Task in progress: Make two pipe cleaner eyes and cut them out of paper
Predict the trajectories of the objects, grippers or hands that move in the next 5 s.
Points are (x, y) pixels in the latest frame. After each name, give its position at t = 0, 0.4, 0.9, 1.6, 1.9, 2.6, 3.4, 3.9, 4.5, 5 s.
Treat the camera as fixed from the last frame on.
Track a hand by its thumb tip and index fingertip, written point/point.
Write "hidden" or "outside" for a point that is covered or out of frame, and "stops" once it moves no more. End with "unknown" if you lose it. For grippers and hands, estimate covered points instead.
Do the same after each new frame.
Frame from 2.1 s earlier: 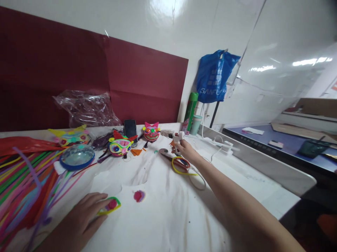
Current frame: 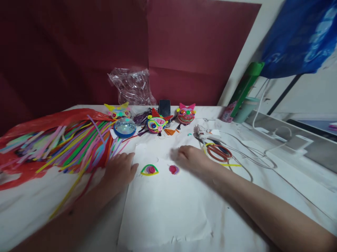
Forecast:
white paper sheet with pipe cleaner eyes: (164, 195) (164, 195) (163, 187) (158, 198) (157, 197) (156, 205) (160, 194) stops
long green pipe cleaner: hidden (46, 221) (46, 221) (46, 221) (46, 221) (46, 221) (46, 221) (46, 221) (111, 181) (179, 183)
left hand: (135, 163)/(135, 156) (138, 165)/(139, 157) (138, 153)/(130, 145) (142, 160)/(140, 153) (142, 161)/(140, 153) (154, 167)/(159, 167) (126, 146)/(126, 150) (125, 146)/(125, 152) (120, 173)/(119, 171) (158, 167)/(153, 168)
right hand: (180, 153)/(180, 156) (178, 163)/(177, 165) (179, 153)/(178, 155) (172, 160)/(170, 162) (179, 147)/(179, 151) (167, 168)/(164, 169) (171, 164)/(169, 167) (175, 153)/(173, 151) (182, 144)/(187, 154) (164, 173)/(164, 172)

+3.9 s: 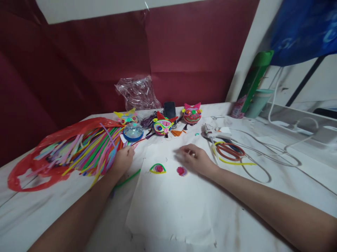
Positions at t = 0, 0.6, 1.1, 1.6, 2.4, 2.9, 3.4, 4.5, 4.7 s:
long green pipe cleaner: (127, 180) (123, 181) (183, 181) (175, 163) (164, 163) (163, 164) (163, 164) (177, 165) (178, 161)
left hand: (134, 149)/(134, 155) (131, 174)/(130, 172) (165, 168)/(160, 169) (155, 161)/(154, 170) (151, 163)/(152, 168) (147, 162)/(149, 165) (149, 166)/(152, 169) stops
right hand: (182, 154)/(180, 152) (188, 144)/(194, 154) (170, 173)/(170, 172) (176, 165)/(174, 168) (166, 163)/(167, 168) (166, 162)/(162, 166) (163, 162)/(161, 166) (163, 162)/(162, 166) (166, 162)/(164, 164)

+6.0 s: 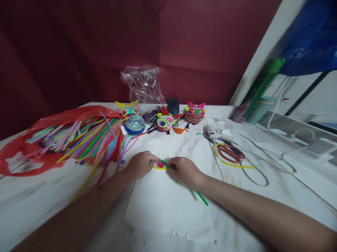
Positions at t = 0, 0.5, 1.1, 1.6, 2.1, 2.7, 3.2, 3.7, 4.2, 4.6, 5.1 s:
long green pipe cleaner: (182, 178) (180, 176) (179, 157) (166, 160) (166, 148) (163, 145) (170, 145) (184, 162) (179, 150) (191, 138) (191, 138)
short green pipe cleaner piece: hidden hidden hidden hidden hidden hidden hidden hidden (159, 174) (165, 162) (171, 179)
red-handled scissors: (227, 152) (227, 152) (227, 152) (227, 152) (225, 150) (248, 144) (188, 174) (184, 180) (187, 165) (197, 147) (202, 150)
left hand: (151, 161)/(160, 160) (152, 161)/(160, 160) (151, 156)/(157, 153) (166, 164)/(165, 169) (163, 153)/(157, 163) (161, 152)/(157, 160) (164, 157)/(163, 163) (173, 171)/(172, 178) (168, 164)/(166, 173) (168, 165)/(168, 168) (172, 178)/(174, 184)
right hand: (171, 169)/(168, 169) (172, 169)/(167, 171) (174, 158)/(170, 162) (172, 159)/(166, 159) (222, 146)/(220, 144) (257, 147)/(255, 150) (182, 183)/(185, 179) (178, 190)/(181, 182) (184, 165)/(185, 168) (202, 151)/(199, 150) (183, 180)/(186, 190)

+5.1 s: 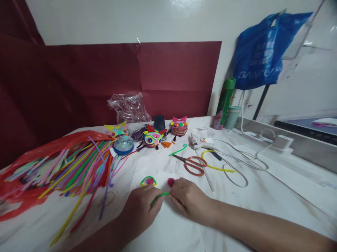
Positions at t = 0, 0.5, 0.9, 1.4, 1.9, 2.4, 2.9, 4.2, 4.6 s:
short green pipe cleaner piece: (159, 196) (164, 184) (164, 181) (174, 170) (169, 177) (174, 177) (175, 178) stops
left hand: (160, 195)/(163, 200) (154, 191)/(155, 199) (155, 189)/(148, 198) (168, 214)/(163, 222) (168, 217)/(165, 225) (169, 190)/(175, 183) (167, 186)/(172, 179) (164, 188)/(173, 184) (169, 189)/(179, 183)
right hand: (170, 195)/(175, 205) (172, 185)/(175, 194) (172, 186)/(165, 179) (182, 169)/(178, 171) (177, 175)/(171, 178) (178, 176)/(172, 179) (183, 179)/(178, 182) (181, 181)/(182, 187) (185, 183)/(180, 186)

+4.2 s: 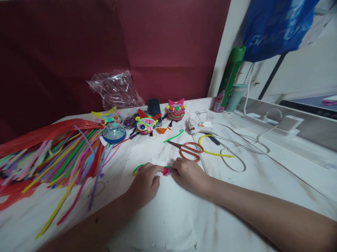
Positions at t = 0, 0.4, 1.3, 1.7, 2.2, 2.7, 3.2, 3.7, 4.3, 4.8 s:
left hand: (155, 177)/(164, 172) (160, 178)/(171, 171) (149, 176)/(165, 161) (150, 177)/(166, 164) (154, 177)/(164, 165) (150, 174)/(162, 167) (154, 179)/(167, 172) (159, 184)/(163, 188) (174, 200)/(167, 185) (170, 197)/(165, 186)
right hand: (174, 169)/(175, 174) (178, 171)/(173, 173) (179, 171)/(172, 172) (178, 171)/(172, 173) (177, 171)/(164, 170) stops

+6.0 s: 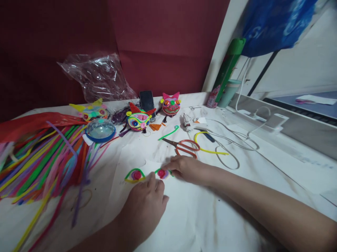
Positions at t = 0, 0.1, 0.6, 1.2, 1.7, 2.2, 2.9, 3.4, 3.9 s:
short green pipe cleaner piece: (160, 169) (160, 168) (167, 168) (167, 167) (166, 168) (162, 168) (164, 167) stops
left hand: (161, 194)/(160, 185) (161, 192)/(163, 181) (164, 191)/(168, 178) (164, 190)/(171, 174) (165, 192)/(172, 178) (163, 192)/(167, 176) (163, 192)/(165, 187) (162, 191)/(164, 185) (163, 191)/(169, 175)
right hand: (174, 173)/(161, 172) (173, 173)/(162, 173) (174, 173)/(164, 174) (173, 171)/(163, 167) (174, 171)/(166, 170) (175, 172)/(168, 173) stops

